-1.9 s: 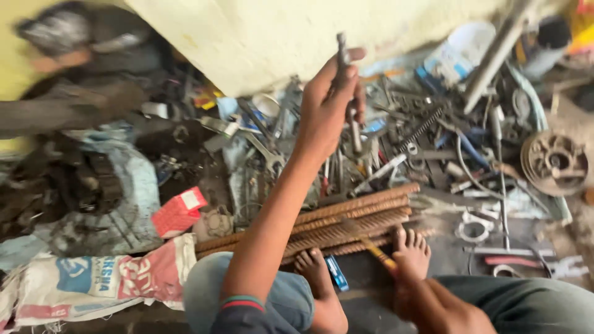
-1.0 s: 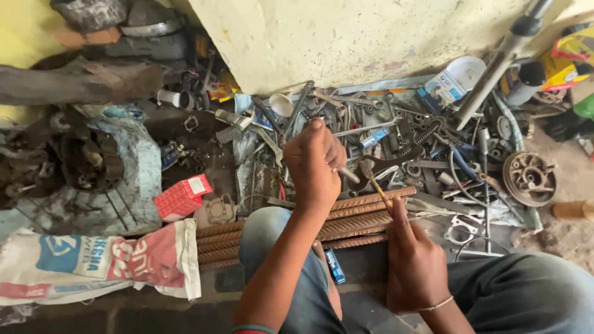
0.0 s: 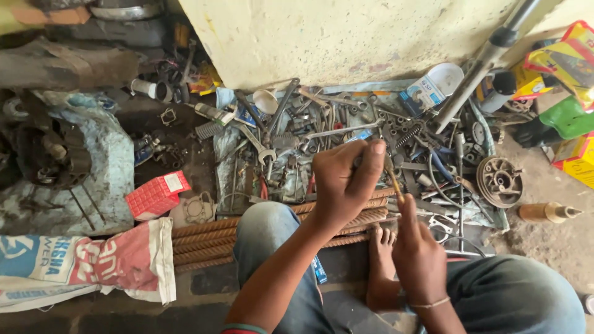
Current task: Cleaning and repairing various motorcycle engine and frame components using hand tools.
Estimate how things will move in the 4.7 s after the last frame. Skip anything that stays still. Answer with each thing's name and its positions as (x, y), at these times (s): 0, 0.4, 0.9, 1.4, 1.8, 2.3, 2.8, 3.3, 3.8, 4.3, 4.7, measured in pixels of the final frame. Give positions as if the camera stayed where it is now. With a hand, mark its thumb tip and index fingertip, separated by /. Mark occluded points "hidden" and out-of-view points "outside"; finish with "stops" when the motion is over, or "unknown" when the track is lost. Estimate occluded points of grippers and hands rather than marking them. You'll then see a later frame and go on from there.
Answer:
yellow and red toothbrush: (398, 190) (409, 190) (396, 198) (393, 199) (391, 199) (370, 200) (376, 209) (378, 210) (379, 206) (383, 225) (409, 223)
short steel rod tool: (360, 160) (343, 154) (354, 161) (363, 162) (359, 173) hidden hidden hidden hidden hidden hidden
left hand: (376, 145)/(366, 174) (361, 140)/(352, 173) (369, 144)/(360, 175) (378, 146)/(370, 174) (378, 166)/(363, 182) (371, 153)/(361, 176) (378, 142)/(366, 170) (393, 162)/(379, 180) (355, 137)/(358, 181) (360, 182)/(349, 212) (401, 244)/(421, 266)
right hand: (407, 218)/(419, 191) (410, 223)/(420, 196) (393, 230)/(408, 198) (380, 231)/(394, 199) (388, 228)/(398, 196) (374, 233)/(382, 200) (383, 246)/(388, 209) (384, 245)/(388, 211) (384, 242)/(390, 210) (399, 259)/(394, 225) (435, 294)/(423, 282)

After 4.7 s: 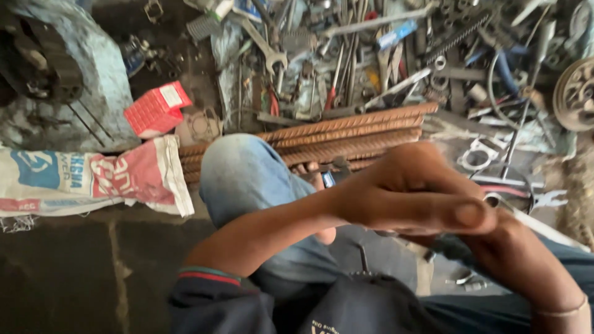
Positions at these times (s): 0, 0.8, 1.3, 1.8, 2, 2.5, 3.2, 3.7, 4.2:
yellow and red toothbrush: (456, 157) (537, 154) (449, 195) (346, 244) (349, 243) (345, 235) (511, 152) (375, 192) (373, 183)
long silver ring spanner: (401, 87) (401, 87) (401, 87) (401, 87) (401, 87) (414, 89) (509, 44) (424, 136) (370, 191)
left hand: (458, 216)/(481, 244) (470, 134)/(476, 111) (589, 174)/(584, 178) (400, 124)/(388, 124) (374, 98)/(369, 101) (377, 111)/(366, 113) (395, 119)/(400, 107) (301, 109)/(361, 148) (308, 117)/(334, 116)
right hand: (467, 235)/(455, 221) (503, 200)/(519, 173) (333, 205)/(325, 188) (389, 255)/(379, 224) (397, 250)/(383, 225) (389, 240)/(375, 215) (478, 205)/(494, 183) (382, 232)/(387, 200) (384, 223)/(389, 196)

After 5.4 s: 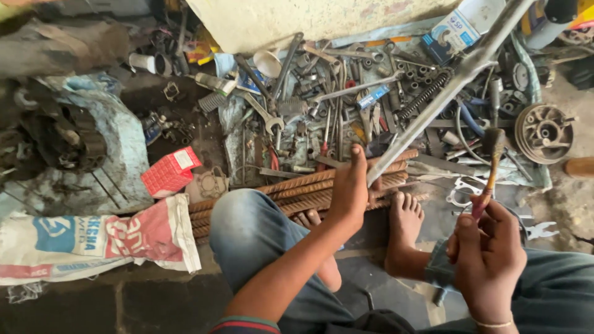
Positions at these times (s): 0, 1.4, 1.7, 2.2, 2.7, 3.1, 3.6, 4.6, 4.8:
yellow and red toothbrush: (489, 186) (430, 179) (433, 174) (430, 182) (447, 158) (458, 155) (517, 143) (581, 154) (554, 154)
long silver ring spanner: (427, 116) (432, 129) (435, 132) (423, 122) (427, 132) (453, 133) (465, 142) (473, 134) (473, 131)
left hand: (351, 146)/(376, 183) (343, 156)/(372, 190) (347, 155)/(378, 183) (339, 147)/(370, 179) (341, 150)/(370, 182) (345, 152)/(368, 187) (337, 149)/(362, 189) (360, 153)/(350, 185) (367, 153)/(358, 185)
right hand: (464, 217)/(475, 201) (430, 214)/(425, 188) (430, 213)/(428, 188) (421, 209)/(425, 186) (441, 199)/(452, 171) (467, 189)/(487, 159) (508, 176)/(533, 152) (549, 187)/(559, 159) (531, 190)/(521, 160)

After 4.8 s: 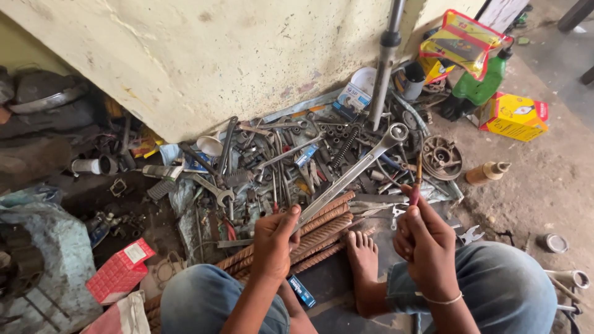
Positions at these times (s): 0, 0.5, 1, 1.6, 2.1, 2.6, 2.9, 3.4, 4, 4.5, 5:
yellow and red toothbrush: (418, 181) (420, 182) (431, 190) (433, 215) (421, 214) (394, 226) (407, 225) (398, 224) (400, 223) (404, 222) (411, 223)
long silver ring spanner: (345, 179) (358, 189) (352, 191) (329, 219) (320, 212) (340, 236) (327, 221) (327, 219) (336, 210) (339, 207) (340, 204)
left hand: (293, 210)/(293, 239) (306, 215)/(303, 245) (298, 216)/(292, 247) (275, 224)/(267, 246) (273, 221)/(256, 248) (301, 238)/(277, 257) (295, 233)/(274, 253) (295, 233)/(274, 252) (299, 233)/(278, 252) (297, 232)/(278, 250) (294, 229)/(271, 251)
right hand: (413, 210)/(402, 189) (414, 208)/(402, 190) (430, 214)/(415, 195) (442, 244)/(441, 219) (434, 238)/(436, 215) (411, 247)/(408, 228) (416, 246)/(416, 228) (407, 244)/(408, 229) (421, 236)/(399, 238) (420, 241)/(405, 244) (429, 237)/(408, 243)

